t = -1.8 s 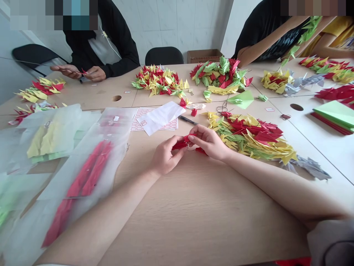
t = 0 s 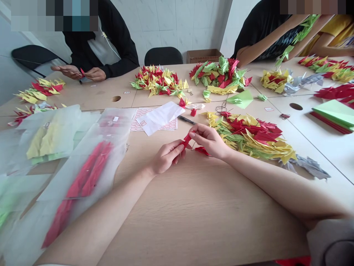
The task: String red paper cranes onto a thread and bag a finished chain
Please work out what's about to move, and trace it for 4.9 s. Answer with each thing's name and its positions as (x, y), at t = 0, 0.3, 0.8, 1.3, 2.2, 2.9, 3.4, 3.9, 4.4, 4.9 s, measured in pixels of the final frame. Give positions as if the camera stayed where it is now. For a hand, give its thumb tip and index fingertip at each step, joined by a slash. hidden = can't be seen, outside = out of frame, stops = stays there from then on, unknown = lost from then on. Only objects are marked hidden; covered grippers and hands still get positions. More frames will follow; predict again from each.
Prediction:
left hand: (184, 145)/(191, 149) (188, 149)/(190, 150) (187, 146)/(187, 151) (186, 144)/(189, 151) (187, 148)/(188, 153) (190, 150)/(188, 153) (188, 148)/(190, 153) (183, 141)/(186, 150) (186, 147)/(191, 149) (187, 145)/(190, 148)
right hand: (190, 134)/(191, 139) (190, 133)/(191, 139) (190, 133)/(189, 139) (190, 135)/(190, 140) (191, 140)/(189, 143) (189, 138)/(193, 142) (188, 142)/(190, 144) (192, 137)/(189, 139) (194, 133)/(193, 137) (194, 131)/(192, 135)

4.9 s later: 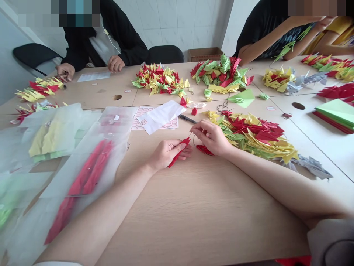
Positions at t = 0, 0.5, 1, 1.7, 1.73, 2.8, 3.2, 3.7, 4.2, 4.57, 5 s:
stacked chain of red paper cranes: (178, 154) (166, 138) (148, 147) stops
loose cluster of red paper cranes: (204, 150) (203, 146) (199, 144) (208, 133) (208, 133) (197, 142) (201, 155) stops
single red paper crane: hidden hidden (182, 148) (177, 137) (177, 137) (184, 146) (184, 143) (185, 147) (184, 143) (186, 143) (184, 138)
thin black thread: (194, 140) (183, 140) (170, 138) (197, 134) (196, 134) (191, 154) (191, 153) (191, 155) (191, 154) stops
left hand: (188, 144)/(191, 147) (164, 138)/(164, 131) (185, 148)/(187, 150) (182, 140)/(180, 139) (182, 140)/(179, 139) (185, 148)/(187, 146) (187, 147)/(185, 148) (183, 149)/(185, 151) (186, 147)/(186, 148) (188, 147)/(188, 149) (185, 143)/(186, 142)
right hand: (195, 130)/(193, 134) (197, 152)/(201, 144) (195, 148)/(193, 147) (206, 134)/(201, 136) (207, 135)/(203, 136) (189, 145)/(187, 145) (190, 143)/(188, 145) (188, 148)/(186, 148) (189, 143)/(186, 145) (190, 141)/(187, 145) (191, 137)/(190, 137)

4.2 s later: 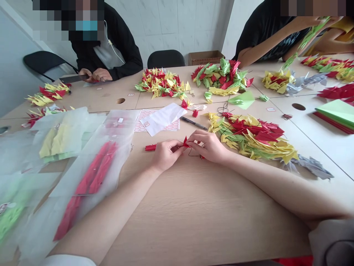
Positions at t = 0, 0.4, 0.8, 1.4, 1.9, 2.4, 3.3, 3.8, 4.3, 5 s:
left hand: (187, 147)/(187, 149) (189, 148)/(189, 150) (186, 143)/(187, 143) (188, 147)/(187, 148) (186, 147)/(186, 146) (184, 147)/(187, 147) (188, 147)/(187, 142) (187, 146)/(186, 144) (186, 146)/(188, 148) (187, 147)/(188, 149)
right hand: (190, 144)/(187, 146) (191, 142)/(188, 146) (192, 138)/(191, 138) (191, 143)/(189, 145) stops

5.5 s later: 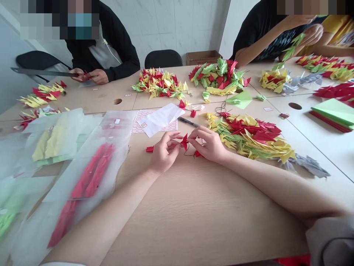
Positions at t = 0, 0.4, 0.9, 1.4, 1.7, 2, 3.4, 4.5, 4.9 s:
stacked chain of red paper cranes: (150, 149) (150, 149) (150, 149) (150, 149) (150, 149) (150, 149) (176, 155) (178, 145) (177, 151)
single red paper crane: (184, 143) (184, 144) (185, 146) (183, 146) (186, 142) (184, 143) (185, 152) hidden hidden
thin black thread: (188, 154) (188, 155) (189, 156) (188, 155) (187, 154) (187, 154) hidden (188, 135) (187, 138)
left hand: (181, 145)/(182, 135) (186, 147)/(186, 146) (187, 149)/(186, 153) (185, 147)/(185, 151) (183, 145)/(183, 148) (183, 145)/(182, 147) (180, 147)/(180, 156) (185, 149)/(184, 148) (182, 148)/(187, 154)
right hand: (190, 140)/(189, 142) (189, 144)/(186, 145) (184, 149)/(186, 144) (188, 144)/(188, 146) (186, 145)/(186, 146) (187, 146)/(187, 148) (192, 151)/(184, 152) (193, 127)/(194, 132) (192, 130)/(191, 134)

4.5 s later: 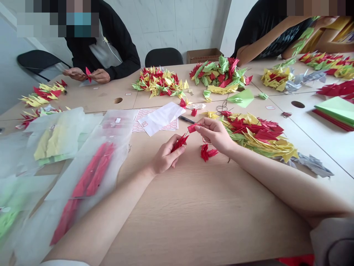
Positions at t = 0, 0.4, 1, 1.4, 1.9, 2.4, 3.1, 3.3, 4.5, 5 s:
stacked chain of red paper cranes: (179, 144) (178, 150) (178, 153) (175, 165) (174, 165) (179, 156) (179, 155) (179, 155) (183, 151) (181, 152)
thin black thread: (189, 134) (188, 137) (188, 138) hidden hidden hidden hidden hidden (228, 159) hidden
left hand: (186, 148)/(185, 147) (183, 147)/(188, 153) (183, 150)/(190, 153) (188, 148)/(187, 153) (188, 147)/(187, 151) (190, 156)/(189, 155) (192, 156)/(190, 152) (192, 156)/(190, 153) (193, 156)/(192, 154) (193, 152)/(192, 151)
right hand: (194, 126)/(195, 131) (193, 129)/(192, 133) (193, 128)/(200, 132) (187, 142)/(196, 144) (186, 140)/(192, 146) (190, 134)/(193, 140) (188, 139)/(191, 142) (188, 140)/(191, 143) (193, 141)/(191, 146) (188, 140)/(192, 145)

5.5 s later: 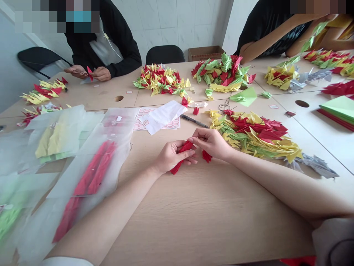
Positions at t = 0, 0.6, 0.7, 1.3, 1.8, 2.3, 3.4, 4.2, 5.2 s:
stacked chain of red paper cranes: (182, 156) (180, 158) (180, 157) (181, 162) (180, 165) (183, 155) (157, 150) stops
loose cluster of red paper cranes: (207, 156) (207, 156) (207, 156) (207, 156) (207, 156) (207, 156) (207, 156) (210, 139) (212, 141)
thin black thread: hidden hidden hidden (192, 141) (191, 140) (193, 134) (190, 142) (200, 148) (196, 143)
left hand: (195, 150)/(195, 149) (185, 140)/(191, 152) (184, 139)/(189, 151) (185, 142)/(195, 149) (190, 142)/(192, 151) (190, 142)/(196, 143) (179, 142)/(185, 134) (198, 154)/(197, 147) (187, 144)/(186, 149)
right hand: (188, 140)/(195, 145) (190, 143)/(191, 146) (191, 143)/(191, 146) (194, 138)/(193, 139) (194, 137)/(194, 138) (197, 131)/(196, 132) (207, 137)/(205, 139) (208, 112)/(210, 115) (200, 125)/(202, 126)

